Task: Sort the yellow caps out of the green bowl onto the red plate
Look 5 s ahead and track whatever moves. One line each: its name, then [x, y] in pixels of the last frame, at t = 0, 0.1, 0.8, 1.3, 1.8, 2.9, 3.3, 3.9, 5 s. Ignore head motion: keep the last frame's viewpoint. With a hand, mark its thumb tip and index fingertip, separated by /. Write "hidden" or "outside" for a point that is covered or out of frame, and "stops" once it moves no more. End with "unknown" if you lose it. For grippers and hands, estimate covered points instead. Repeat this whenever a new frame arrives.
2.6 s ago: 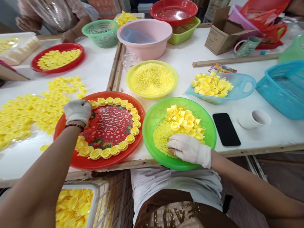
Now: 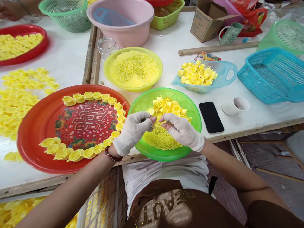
yellow cap: [157, 123] [157, 123] [98, 105] [59, 105] stops
yellow cap: hidden hidden [149, 113] [149, 113] hidden [161, 121] [160, 122] [161, 124] [82, 107]
left hand: [158, 118]/[154, 123] [158, 119]/[154, 125] [91, 104]/[93, 109] [55, 101]/[50, 111] [150, 113]/[152, 114] [160, 122]/[159, 117] [158, 123]/[154, 120] [159, 124]/[155, 124] [89, 109]/[89, 107]
right hand: [163, 124]/[161, 123] [162, 127]/[160, 127] [165, 130]/[162, 131] [160, 144]/[156, 142] [155, 130]/[158, 134] [170, 109]/[169, 114] [168, 119]/[165, 116] [160, 126]/[162, 123] [161, 128]/[161, 130]

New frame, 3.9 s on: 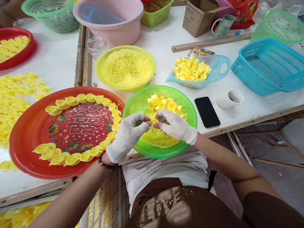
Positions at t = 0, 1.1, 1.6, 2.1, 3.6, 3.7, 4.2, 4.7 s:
yellow cap: [154, 122] [85, 108] [42, 128] hidden [42, 118] stops
left hand: [153, 123]/[150, 123] [80, 112]/[81, 110] [40, 122]/[39, 122] [59, 104]/[54, 106] [161, 126]/[160, 124] [162, 125]/[160, 123] [160, 123]/[158, 123] [158, 125]/[157, 123]
right hand: [155, 125]/[157, 121] [156, 126]/[157, 128] [154, 135]/[155, 137] [152, 146]/[152, 142] [165, 92]/[162, 104] [165, 93]/[161, 105] [168, 94]/[163, 105] [164, 97]/[160, 109]

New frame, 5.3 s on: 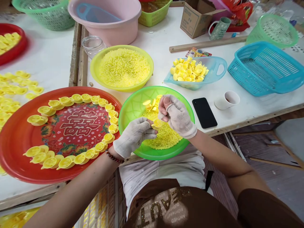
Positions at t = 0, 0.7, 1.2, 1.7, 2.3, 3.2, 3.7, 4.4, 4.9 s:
yellow cap: [157, 124] [155, 119] [142, 120] [26, 137] [25, 133] stops
yellow cap: hidden hidden hidden hidden hidden [158, 125] [153, 120] [153, 120] [26, 130]
left hand: [152, 125]/[151, 123] [156, 121]/[153, 116] [141, 120]/[137, 119] [22, 136]/[23, 139] [81, 109]/[81, 107] [155, 123]/[153, 126] [151, 121]/[151, 122] [150, 120]/[148, 117] [24, 133]/[25, 128]
right hand: [164, 98]/[162, 108] [160, 115]/[158, 115] [161, 115]/[161, 118] [154, 133]/[155, 137] [148, 145]/[147, 142] [157, 93]/[156, 105] [157, 115]/[160, 115] [162, 117]/[159, 119] [155, 138]/[151, 137]

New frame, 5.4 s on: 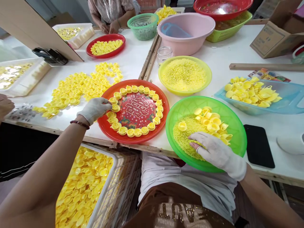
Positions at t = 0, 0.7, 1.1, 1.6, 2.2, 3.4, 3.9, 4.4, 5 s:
red patterned plate: [133, 111] [133, 111] [134, 110] [140, 111] [136, 106] stops
yellow cap: [130, 93] [136, 88] stops
yellow cap: [182, 126] [182, 126] [182, 126] [182, 126] [182, 126] [182, 126] hidden hidden [223, 126]
right hand: [193, 143]/[187, 140] [192, 144]/[186, 143] [180, 162]/[182, 153] [185, 159]/[189, 157] [184, 158]/[188, 156] [188, 148]/[186, 146] [200, 133]/[193, 128] [201, 130]/[200, 134] [237, 99]/[223, 112]

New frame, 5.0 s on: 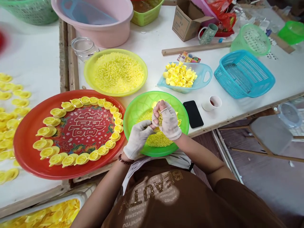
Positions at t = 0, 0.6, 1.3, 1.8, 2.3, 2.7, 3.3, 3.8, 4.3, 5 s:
yellow cap: [156, 129] [152, 124] [153, 124] [152, 125] [152, 125] [151, 125] [109, 124] stops
left hand: [158, 125]/[157, 127] [150, 120]/[150, 123] [151, 121]/[149, 125] [150, 121]/[149, 125] [150, 121]/[149, 126] [151, 121]/[149, 125] [107, 120]/[104, 127] [149, 114]/[152, 114] [156, 112]/[158, 112] [160, 122]/[158, 122]
right hand: [161, 100]/[159, 111] [164, 108]/[165, 117] [151, 125]/[153, 123] [153, 125]/[153, 123] [156, 124]/[154, 123] [156, 122]/[155, 122] [153, 137]/[151, 138] [146, 142]/[148, 141] [152, 125]/[156, 129] [168, 97]/[166, 106]

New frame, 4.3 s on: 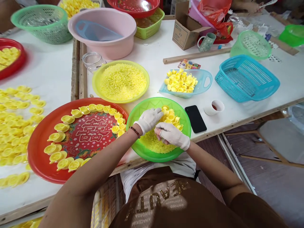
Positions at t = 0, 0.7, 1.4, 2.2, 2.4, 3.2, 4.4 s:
yellow cap: hidden [161, 131] [155, 121] [134, 120] [129, 124] [113, 136] [113, 136]
yellow cap: hidden hidden [160, 130] [160, 130] [160, 130] [153, 130] [158, 127]
left hand: [158, 117]/[160, 117] [161, 127]/[160, 127] [154, 122]/[150, 119] [130, 122]/[128, 119] unknown
right hand: [154, 130]/[158, 134] [169, 103]/[167, 111] [166, 118]/[163, 120] [161, 146]/[161, 146] [159, 145]/[158, 145] [150, 144]/[153, 145] [163, 119]/[162, 124]

